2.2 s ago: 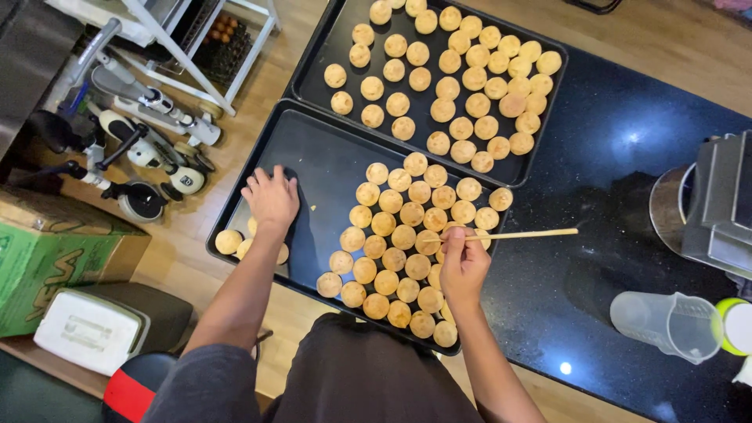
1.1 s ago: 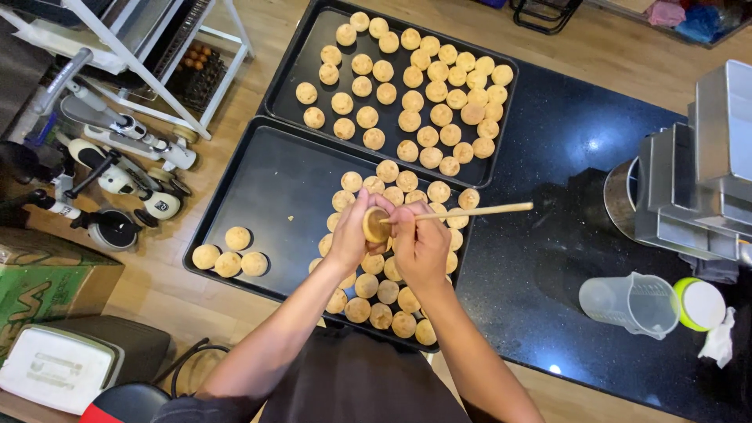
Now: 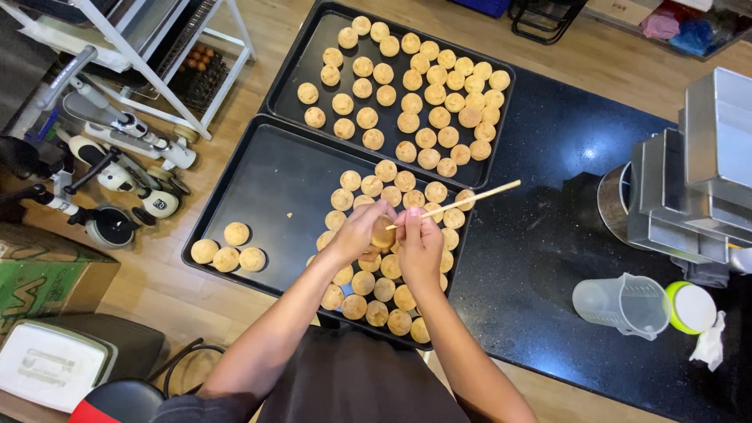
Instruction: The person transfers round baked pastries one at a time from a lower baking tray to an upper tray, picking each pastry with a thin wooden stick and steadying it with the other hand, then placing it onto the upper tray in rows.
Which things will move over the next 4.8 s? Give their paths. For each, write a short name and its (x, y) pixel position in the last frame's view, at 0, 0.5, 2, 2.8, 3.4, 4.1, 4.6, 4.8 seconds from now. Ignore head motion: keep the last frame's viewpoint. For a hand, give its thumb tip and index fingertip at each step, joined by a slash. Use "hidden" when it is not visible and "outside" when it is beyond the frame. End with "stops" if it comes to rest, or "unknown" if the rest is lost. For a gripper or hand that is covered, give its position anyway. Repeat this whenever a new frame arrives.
thin wooden stick: (454, 206) (452, 209) (443, 213) (432, 208) (449, 209) (445, 189) (467, 245) (439, 235)
round golden pastry: (383, 231) (385, 234) (364, 160) stops
round golden pastry: (236, 233) (236, 233) hidden (288, 227) (333, 208) (367, 215) (364, 205) (368, 209)
round golden pastry: (253, 258) (253, 258) hidden hidden (334, 243) (368, 250) (365, 239) (366, 242)
left hand: (381, 200)/(395, 223) (379, 203)/(394, 226) (277, 226)/(247, 206) (304, 237)/(287, 210) (309, 197)/(341, 192) (357, 209)/(377, 203) (341, 197)/(374, 200) (345, 202)/(374, 203)
right hand: (413, 211)/(398, 225) (416, 216)/(401, 229) (407, 207)/(395, 216) (396, 208)/(383, 218) (385, 197)/(373, 205) (398, 197)/(384, 213) (400, 235)/(391, 236) (383, 232)/(377, 240)

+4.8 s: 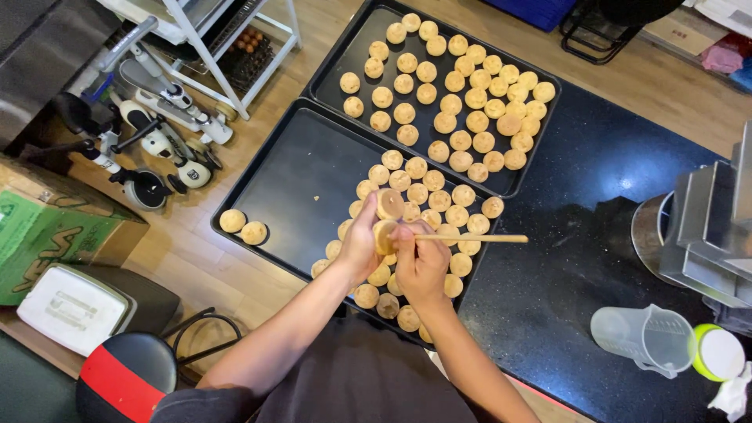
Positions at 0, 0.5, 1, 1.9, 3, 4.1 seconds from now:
thin wooden stick: (458, 237) (457, 207) (443, 199) (450, 212) (455, 210) (443, 195)
round golden pastry: (390, 204) (388, 206) (378, 204) (322, 236) stops
round golden pastry: (384, 236) (387, 233) (380, 230) (304, 256) stops
round golden pastry: (233, 220) (233, 220) (233, 220) hidden (319, 189) (400, 214)
round golden pastry: (254, 233) (254, 233) (254, 233) hidden (321, 217) (391, 252)
left hand: (368, 195)/(397, 200) (375, 198)/(390, 194) (365, 197)/(375, 191) (275, 213)/(245, 198) (312, 177)/(317, 171) (388, 197)/(404, 199)
right hand: (403, 227)/(396, 235) (406, 221)/(397, 234) (397, 216)/(391, 229) (415, 211)/(400, 223) (413, 210)/(399, 218) (413, 198)/(409, 209)

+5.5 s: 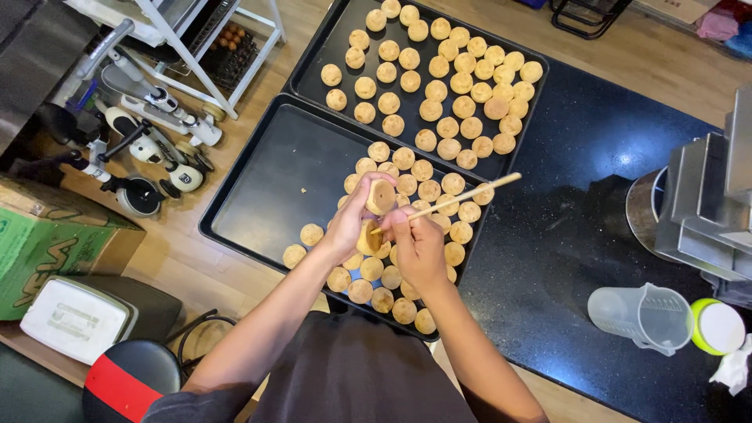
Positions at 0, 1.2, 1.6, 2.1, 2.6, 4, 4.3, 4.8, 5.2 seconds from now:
thin wooden stick: (447, 203) (469, 200) (455, 215) (444, 209) (438, 213) (430, 213) (426, 196) (411, 221) (426, 202)
round golden pastry: (380, 196) (315, 212) stops
round golden pastry: (369, 237) hidden hidden hidden (386, 217) (372, 213) (376, 216) (372, 220) (361, 209)
left hand: (361, 176)/(390, 184) (397, 198)/(404, 204) (400, 198)/(401, 214) (388, 202)/(388, 215) (379, 193)/(384, 204) (362, 196)/(372, 208) (366, 197)/(373, 213) (364, 198)/(364, 211) (354, 190)/(364, 198)
right hand: (396, 214)/(386, 226) (416, 203)/(403, 210) (409, 212)/(408, 218) (404, 209)/(400, 215) (397, 201)/(392, 207) (391, 202)/(386, 209) (386, 201)/(380, 208) (381, 210)/(377, 213) (398, 196)/(382, 202)

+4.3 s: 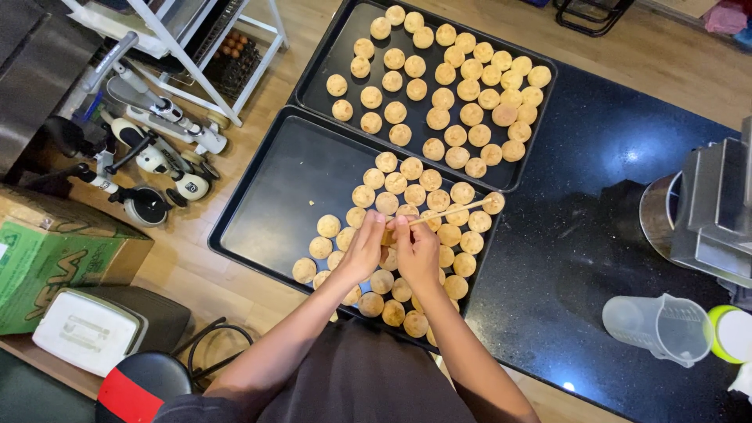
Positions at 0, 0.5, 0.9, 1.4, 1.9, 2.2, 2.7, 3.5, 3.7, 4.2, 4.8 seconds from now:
thin wooden stick: (441, 213) (425, 239) (440, 217) (455, 217) (460, 199) (469, 215) (477, 170) (463, 156) (446, 165) (404, 187) (411, 177)
round golden pastry: (389, 233) (384, 234) (372, 222) (341, 206) (331, 208) stops
round golden pastry: (342, 109) (342, 109) (342, 109) (342, 109) (342, 109) (348, 107) (360, 103) (393, 193) (378, 184) (345, 165) (340, 168)
round golden pastry: (371, 122) (371, 122) (371, 122) (371, 122) (371, 122) (369, 98) (358, 127) (383, 220) (377, 221) (325, 197) (325, 194)
left hand: (379, 214)/(385, 229) (376, 212)/(375, 224) (366, 204)/(376, 211) (350, 212)/(342, 195) (347, 119)/(342, 90) (371, 113)/(380, 77) (349, 82)/(368, 90) (385, 177)/(404, 183) (382, 173)/(403, 178) (324, 145)/(358, 150) (317, 153)/(346, 154)
right hand: (400, 219)/(393, 225) (395, 229)/(390, 231) (411, 211)/(394, 217) (423, 208)/(409, 214) (425, 190)/(410, 198) (432, 206)/(418, 213) (423, 155)/(409, 165) (420, 170)/(406, 186) (399, 181)/(393, 189) (341, 186)/(338, 196) (365, 185)/(351, 201)

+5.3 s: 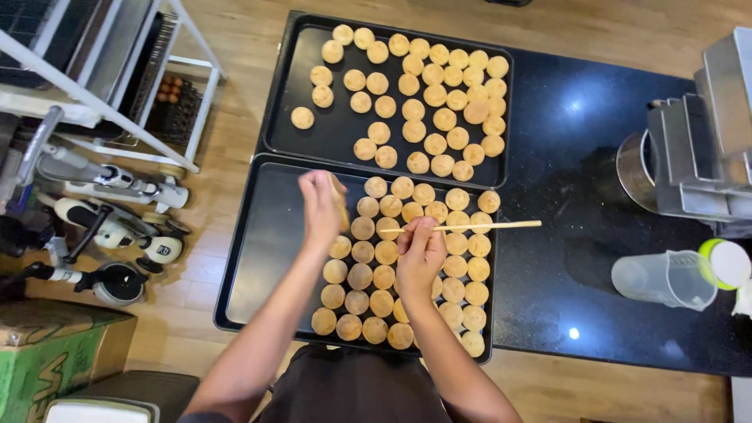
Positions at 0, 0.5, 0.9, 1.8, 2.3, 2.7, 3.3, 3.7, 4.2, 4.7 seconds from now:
thin wooden stick: (461, 227) (467, 239) (489, 230) (523, 193) (452, 206) (454, 217) (449, 244) (397, 249) (428, 237) (453, 227)
round golden pastry: (337, 192) (350, 205) (348, 212) stops
round golden pastry: (378, 133) (378, 133) (378, 133) (381, 151) (367, 205) (368, 218) (366, 215) (360, 217) (357, 217) (339, 185)
round golden pastry: (364, 149) (364, 149) (368, 159) (375, 178) (358, 240) (360, 252) (359, 245) (357, 246) (360, 244) (345, 214)
left hand: (321, 176)/(327, 177) (360, 204)/(345, 196) (374, 160)/(376, 133) (369, 131)/(386, 134) (352, 188)/(384, 188) (354, 202)/(382, 203) (344, 200)/(377, 197) (336, 205)/(364, 200) (336, 206)/(358, 200) (352, 193)/(332, 174)
right hand: (427, 222)/(408, 231) (433, 238)/(418, 249) (449, 228)/(434, 237) (466, 187)/(449, 198) (389, 192)/(382, 203) (389, 209)/(377, 220) (388, 238)/(378, 246) (367, 242)/(364, 248) (369, 240)/(367, 244) (408, 230)/(394, 241)

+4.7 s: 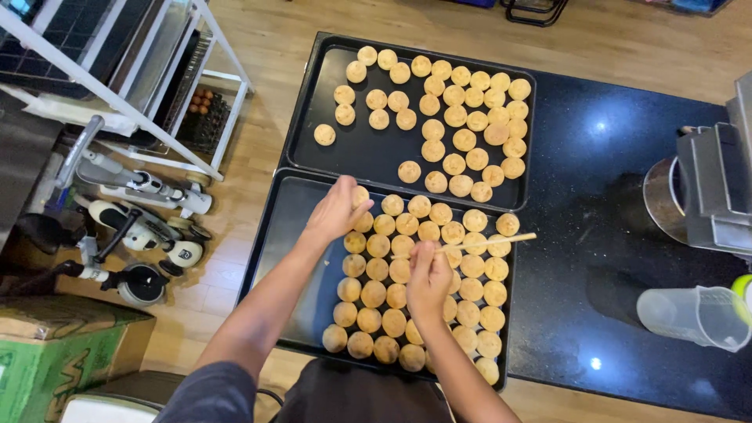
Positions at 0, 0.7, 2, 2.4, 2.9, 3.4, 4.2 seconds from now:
thin wooden stick: (472, 244) (462, 242) (569, 266) (533, 197) (476, 191) (527, 265) (443, 253)
round golden pastry: (363, 225) (348, 192) stops
round golden pastry: (409, 172) (409, 172) (436, 141) (417, 195) (401, 229) (380, 219) (367, 228)
round golden pastry: (436, 182) (436, 182) hidden (410, 231) (395, 262) (378, 254) (370, 255)
left hand: (371, 203)/(352, 184) (353, 200)/(338, 189) (446, 151)/(436, 137) (398, 172)/(429, 180) (395, 216)/(413, 216) (358, 206)/(392, 208) (343, 218)/(373, 214)
right hand: (427, 245)/(412, 255) (425, 246)/(414, 257) (516, 255)/(500, 265) (474, 181)/(458, 191) (424, 210)/(413, 226) (448, 250)/(431, 263) (388, 252)/(377, 256)

